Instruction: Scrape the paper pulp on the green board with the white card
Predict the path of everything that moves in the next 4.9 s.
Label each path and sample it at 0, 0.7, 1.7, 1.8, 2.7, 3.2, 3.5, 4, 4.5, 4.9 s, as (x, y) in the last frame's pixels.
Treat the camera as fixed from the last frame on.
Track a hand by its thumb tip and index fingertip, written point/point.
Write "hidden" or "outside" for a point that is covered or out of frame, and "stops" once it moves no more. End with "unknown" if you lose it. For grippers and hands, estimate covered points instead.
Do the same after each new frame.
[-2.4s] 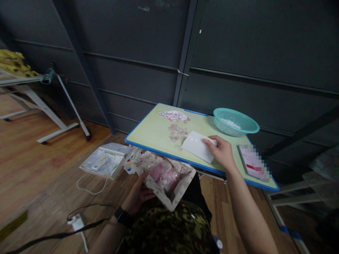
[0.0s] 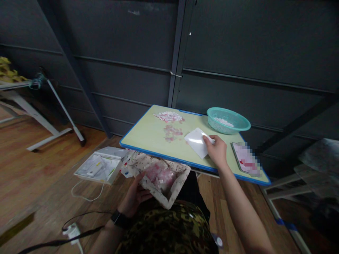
white plastic scraper card: (198, 142) (189, 149) (184, 142) (183, 144) (179, 143) (173, 148) (175, 148) (171, 152) (201, 129) (190, 128)
right hand: (205, 136)/(206, 139) (196, 144)/(197, 146) (189, 136)/(190, 137) (189, 137)/(190, 138) (185, 137)/(186, 137) (180, 140)/(181, 142) (181, 141)/(182, 143) (177, 144)/(178, 145) (208, 122)/(209, 124) (194, 122)/(196, 124)

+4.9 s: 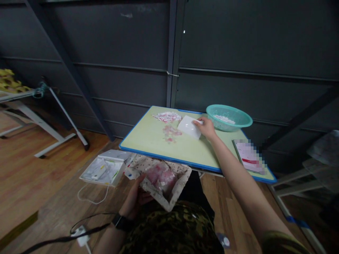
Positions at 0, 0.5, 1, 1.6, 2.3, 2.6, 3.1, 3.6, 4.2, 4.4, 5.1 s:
white plastic scraper card: (190, 127) (190, 132) (185, 133) (181, 136) (181, 137) (184, 135) (185, 133) (188, 136) (187, 137) (185, 138) (189, 140)
right hand: (193, 121)/(196, 123) (193, 126)/(196, 128) (188, 126)/(190, 128) (185, 129)/(185, 130) (182, 131)/(185, 132) (186, 129)/(188, 130) (188, 127)/(190, 128) (189, 129)/(192, 130) (187, 130)/(190, 131) (187, 131)/(190, 132) (189, 134)/(197, 134)

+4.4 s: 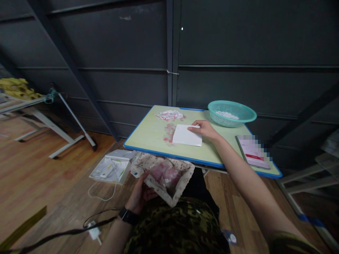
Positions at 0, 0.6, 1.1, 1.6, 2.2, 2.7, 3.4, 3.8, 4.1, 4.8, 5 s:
white plastic scraper card: (188, 135) (191, 138) (190, 142) (189, 140) (183, 142) (186, 140) (190, 139) (191, 140) (195, 143) (188, 144) (188, 141)
right hand: (189, 129)/(192, 129) (191, 131)/(199, 131) (190, 136)/(199, 134) (191, 133)/(200, 132) (186, 137)/(194, 135) (187, 134)/(195, 133) (192, 133)/(200, 132) (192, 134)/(200, 132) (196, 139)/(205, 134) (190, 139)/(198, 136) (190, 136)/(199, 134)

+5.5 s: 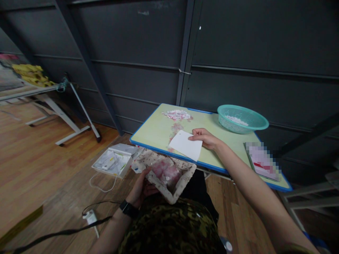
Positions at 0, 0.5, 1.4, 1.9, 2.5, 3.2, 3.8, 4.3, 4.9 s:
white plastic scraper card: (186, 145) (191, 144) (189, 134) (199, 126) (191, 124) (191, 126) (198, 131) (192, 134) (184, 135)
right hand: (189, 140)/(197, 139) (192, 139)/(201, 137) (194, 129)/(198, 130) (205, 119)/(206, 120) (198, 127)/(198, 121) (198, 127)/(198, 128) (203, 130)/(204, 130) (196, 134)/(197, 133) (190, 135)/(192, 135)

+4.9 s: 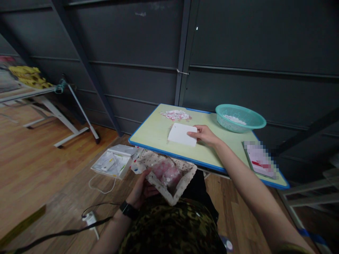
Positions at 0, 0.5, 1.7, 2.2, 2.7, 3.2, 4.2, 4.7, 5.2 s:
white plastic scraper card: (183, 135) (184, 136) (185, 136) (177, 141) (178, 146) (194, 130) (183, 143) (184, 133) (183, 135)
right hand: (189, 134)/(191, 135) (189, 135)/(191, 135) (189, 136)/(192, 135) (183, 141)/(185, 141) (185, 145)/(185, 144) (198, 126)/(200, 128) (189, 140)/(191, 143) (189, 129)/(192, 134) (187, 130)/(190, 136)

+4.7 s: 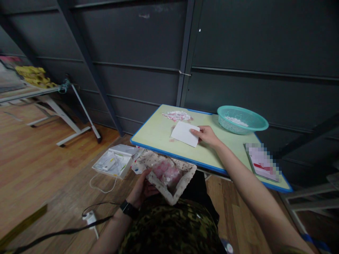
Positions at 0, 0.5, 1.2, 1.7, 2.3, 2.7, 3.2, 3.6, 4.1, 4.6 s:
white plastic scraper card: (185, 134) (184, 136) (180, 135) (180, 138) (180, 137) (183, 137) (185, 139) (190, 141) (183, 140) (181, 140)
right hand: (191, 130)/(193, 135) (188, 131)/(191, 136) (186, 133)/(190, 139) (185, 136)/(190, 141) (186, 135)/(190, 140) (188, 135)/(191, 139) (189, 138)/(193, 141) (193, 138)/(195, 141) (189, 139)/(191, 142) (187, 140)/(188, 143)

